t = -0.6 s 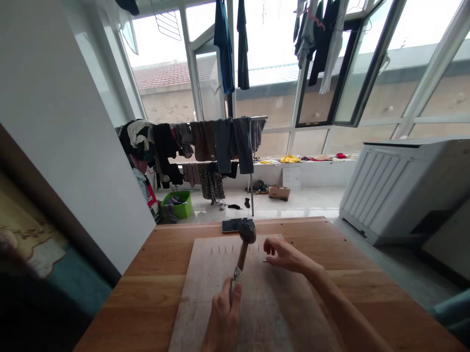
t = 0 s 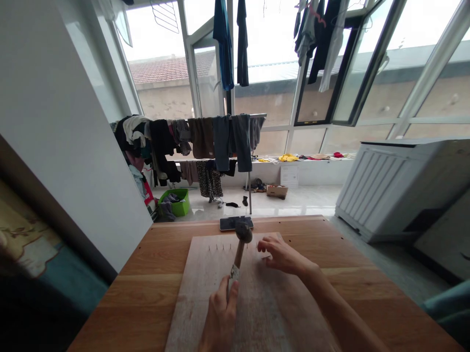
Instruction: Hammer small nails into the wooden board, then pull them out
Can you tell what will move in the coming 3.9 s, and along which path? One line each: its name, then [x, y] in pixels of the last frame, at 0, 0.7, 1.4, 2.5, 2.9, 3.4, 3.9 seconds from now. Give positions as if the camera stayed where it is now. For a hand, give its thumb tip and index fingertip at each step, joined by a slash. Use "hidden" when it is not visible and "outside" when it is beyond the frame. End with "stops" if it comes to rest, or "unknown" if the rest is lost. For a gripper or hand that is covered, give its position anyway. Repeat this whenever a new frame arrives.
rubber mallet with white grip: [239, 254] [239, 256] [252, 258] [234, 298] [239, 317] stops
pale wooden board: [246, 296] [246, 296] [246, 296] [246, 296] [245, 298] [324, 295] [282, 301]
small metal nail: [263, 258] [267, 246] stops
left hand: [236, 281]/[239, 284] [237, 280]/[238, 283] [248, 281]/[250, 288] [207, 328]/[207, 306] [182, 315]/[188, 295] [284, 343]/[287, 311] [232, 332]/[237, 313]
right hand: [270, 259]/[260, 255] [269, 248]/[265, 244] [270, 250]/[261, 235] [275, 252]/[266, 232] [300, 314]/[288, 288] [421, 321]/[388, 301] [368, 333]/[353, 307]

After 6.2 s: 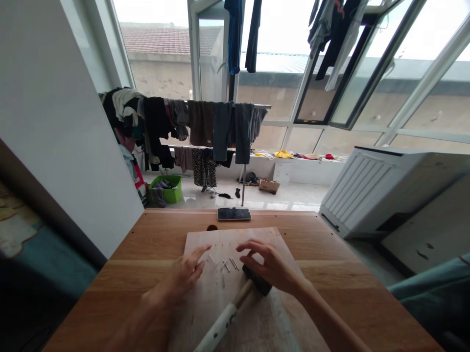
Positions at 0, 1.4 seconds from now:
pale wooden board: [239, 290] [179, 295]
left hand: [204, 262]/[214, 248] [116, 339]/[121, 309]
right hand: [242, 257]/[237, 253] [234, 308]/[231, 286]

